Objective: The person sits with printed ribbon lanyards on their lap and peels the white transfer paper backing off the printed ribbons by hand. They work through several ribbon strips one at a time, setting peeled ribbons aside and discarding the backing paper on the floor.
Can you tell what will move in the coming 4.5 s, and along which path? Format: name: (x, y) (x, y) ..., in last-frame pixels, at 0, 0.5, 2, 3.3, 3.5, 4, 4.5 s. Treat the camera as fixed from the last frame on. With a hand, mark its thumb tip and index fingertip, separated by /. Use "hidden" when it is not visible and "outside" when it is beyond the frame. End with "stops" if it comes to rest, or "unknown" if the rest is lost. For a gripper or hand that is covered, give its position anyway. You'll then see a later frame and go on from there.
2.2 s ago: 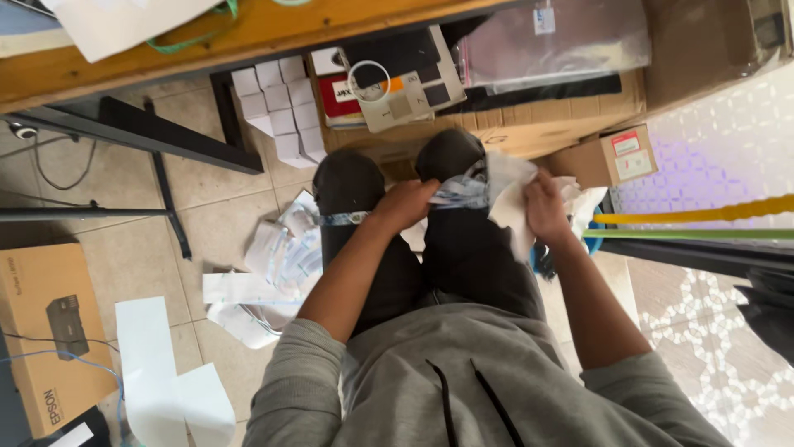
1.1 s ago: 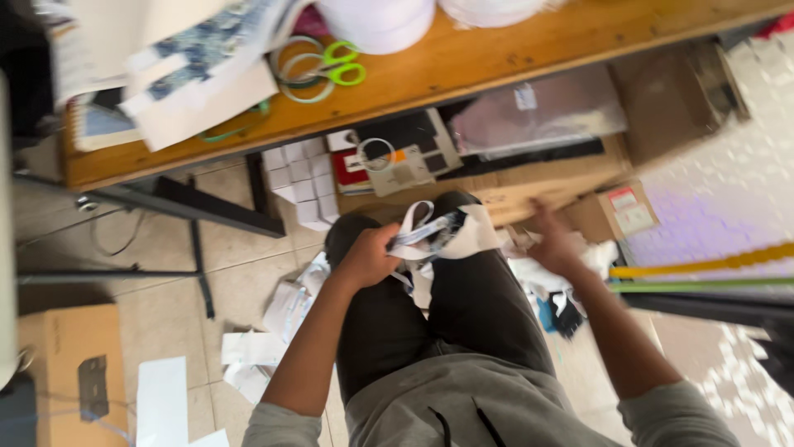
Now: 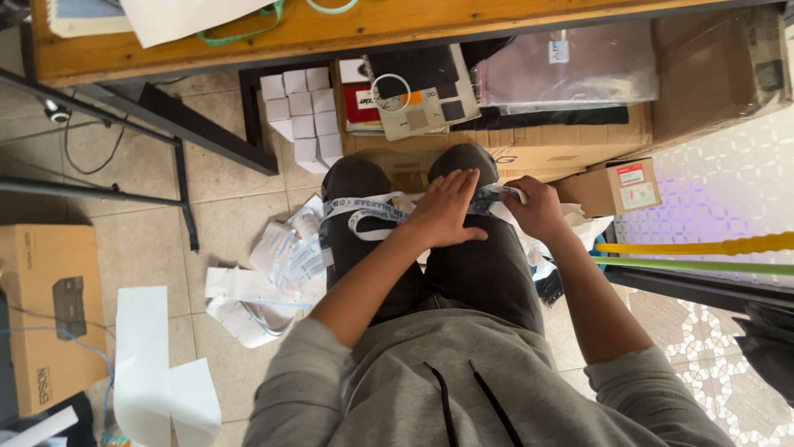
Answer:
bunch of blue printed lanyard ribbons: (395, 211) (453, 206) (402, 209) (401, 206) (402, 204) (405, 203) (431, 216)
torn white backing paper piece: (511, 205) (545, 204) hidden hidden hidden hidden hidden
left hand: (484, 231)/(474, 172) (444, 212)/(438, 212) (386, 224)/(377, 216) (360, 222)/(357, 220) (358, 219)/(353, 217) (362, 219)/(357, 215) (422, 232)/(426, 213)
right hand: (505, 196)/(509, 186) (572, 194)/(577, 183) (426, 154)/(422, 152) (646, 197)/(657, 190) (657, 193)/(650, 199) (618, 209)/(643, 192) (434, 253)/(429, 188)

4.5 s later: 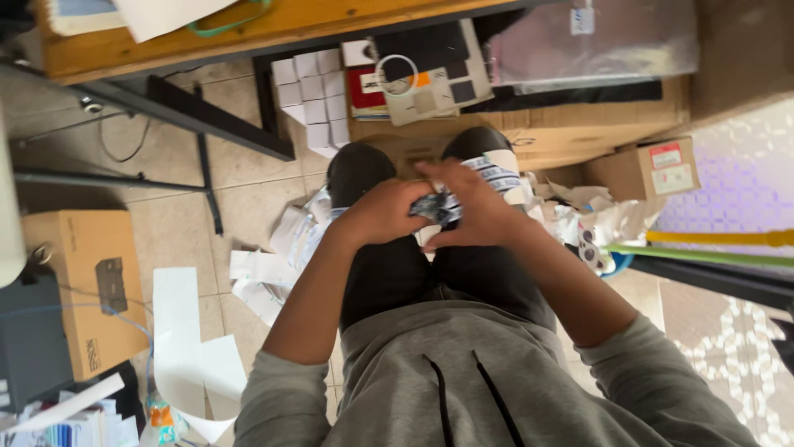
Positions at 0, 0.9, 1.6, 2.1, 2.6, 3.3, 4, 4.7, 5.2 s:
bunch of blue printed lanyard ribbons: (437, 205) (406, 209) (408, 209) (419, 200) (438, 188) (447, 187) (443, 182) (442, 177) (334, 213)
left hand: (427, 222)/(431, 202) (349, 222)/(341, 214) (363, 202)/(357, 207) (220, 203)/(210, 203) (442, 253)/(460, 243) (347, 179)/(354, 150) (244, 192)/(238, 164) (216, 201)/(212, 168) (72, 221)/(70, 203)
right hand: (441, 242)/(435, 175) (408, 226)/(417, 203) (410, 226)/(423, 205) (428, 214)/(439, 187) (463, 192)/(461, 169) (529, 209)/(525, 192) (623, 182)/(616, 159) (639, 185)/(628, 167) (588, 219)/(575, 193)

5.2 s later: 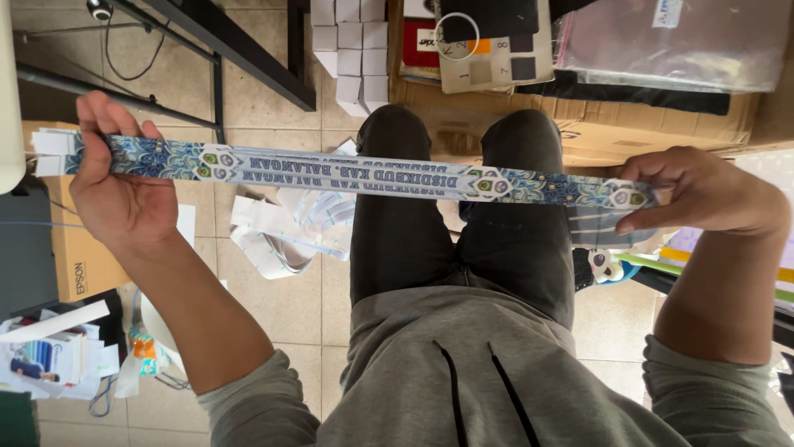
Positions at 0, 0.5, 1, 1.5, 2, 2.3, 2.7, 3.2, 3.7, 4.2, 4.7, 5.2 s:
bunch of blue printed lanyard ribbons: (372, 176) (389, 176) (395, 172) (487, 190) (491, 183) (454, 194) (449, 196) (448, 196) (475, 197) (476, 199) (441, 210) (416, 206)
white backing paper strip: hidden hidden hidden hidden (546, 166) (537, 179) (533, 176) (534, 176) (564, 179) (575, 190) (554, 204) (544, 187)
left hand: (84, 136)/(84, 116) (75, 135)/(75, 116) (193, 131)/(207, 132) (491, 211)/(483, 195) (467, 199)/(459, 189) (413, 202)/(406, 197) (407, 210)/(401, 201) (413, 198)/(401, 204) (426, 193)/(404, 214) (413, 189)/(402, 207) (358, 188)/(367, 202) (326, 182)/(341, 185)
right hand: (630, 227)/(623, 198) (673, 218)/(663, 198) (551, 195)/(555, 177) (514, 178)/(512, 154) (551, 181)/(566, 172) (551, 202)/(559, 204) (545, 199)/(552, 198) (545, 198)/(554, 199) (627, 177)/(630, 184) (660, 194)/(664, 202) (639, 216)/(641, 229) (595, 241)/(611, 237)

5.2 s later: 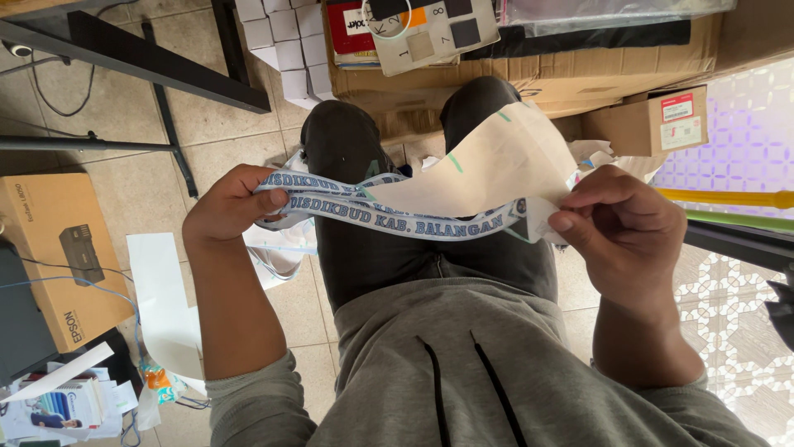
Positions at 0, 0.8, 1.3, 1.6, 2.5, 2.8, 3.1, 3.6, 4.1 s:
bunch of blue printed lanyard ribbons: (372, 209) (395, 194) (395, 180) (379, 172) (389, 177) (425, 170) (411, 164) (397, 170) (386, 165)
white backing paper strip: (496, 168) (503, 128) (501, 131) (493, 138) (506, 113) (551, 137) (666, 144) stops
left hand: (278, 197)/(298, 195) (386, 207)/(367, 218) (343, 196)/(332, 215) (330, 191)/(322, 207) (327, 202)/(324, 218) (345, 195)/(334, 210) (316, 203)/(313, 218) (317, 215)/(318, 208) (292, 200)/(288, 188)
right hand: (556, 217)/(571, 210) (432, 187)/(437, 139) (523, 116)/(520, 111) (568, 165)/(591, 148) (466, 141)/(467, 108) (564, 129)/(561, 111) (655, 157)/(674, 149) (641, 166)/(636, 159) (662, 161)/(662, 137)

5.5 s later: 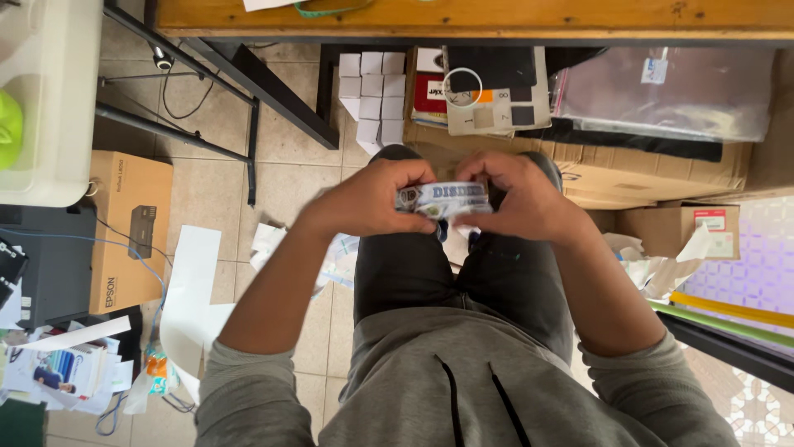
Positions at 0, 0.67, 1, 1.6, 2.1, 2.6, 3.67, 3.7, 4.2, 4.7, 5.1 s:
bunch of blue printed lanyard ribbons: (443, 199) (475, 169) (485, 175) (468, 190) (445, 189) (465, 119) (532, 82) (531, 74) (482, 62) (535, 27) outside
left hand: (432, 234)/(432, 201) (481, 205)/(475, 133) (482, 214)/(486, 148) (480, 221)/(491, 155) (433, 202)/(434, 182) (412, 133)/(407, 100) (479, 123)/(511, 44) (475, 118)/(510, 30) outside outside (400, 121)/(408, 112)
right hand: (463, 225)/(461, 186) (480, 181)/(482, 142) (501, 181)/(500, 145) (476, 203)/(497, 169) (458, 228)/(454, 188) (587, 116)/(571, 101) (578, 51)/(544, 16) (572, 47)/(539, 9) (545, 60)/outside outside outside

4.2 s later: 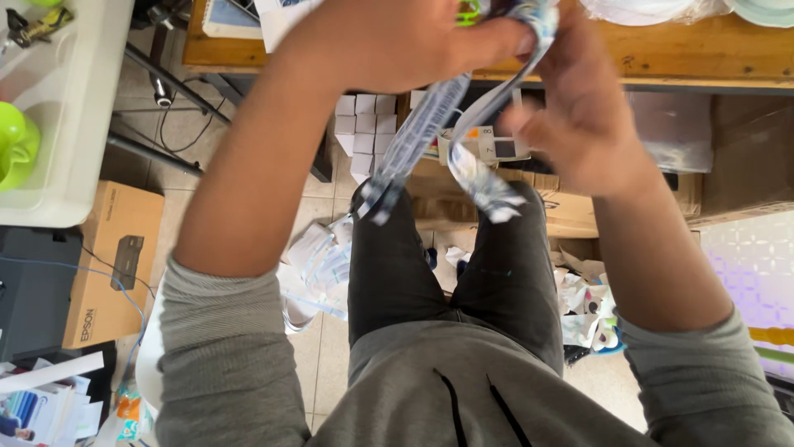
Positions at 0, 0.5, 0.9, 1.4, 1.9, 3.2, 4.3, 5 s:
bunch of blue printed lanyard ribbons: (478, 93) (520, 67) (500, 38) outside outside hidden hidden hidden
long paper-backed ribbon strip: hidden hidden hidden hidden hidden (305, 252) (285, 201) (498, 190)
left hand: (513, 38)/(504, 19) (501, 7)/outside (399, 149)/(406, 142) outside (320, 36)/(315, 11) (336, 245)/(326, 247) (284, 187)/(280, 177) (393, 214)/(417, 187)
right hand: (531, 89)/(521, 37) outside outside outside outside (339, 82)/(323, 44) (296, 113)/(288, 57) (607, 133)/(614, 128)

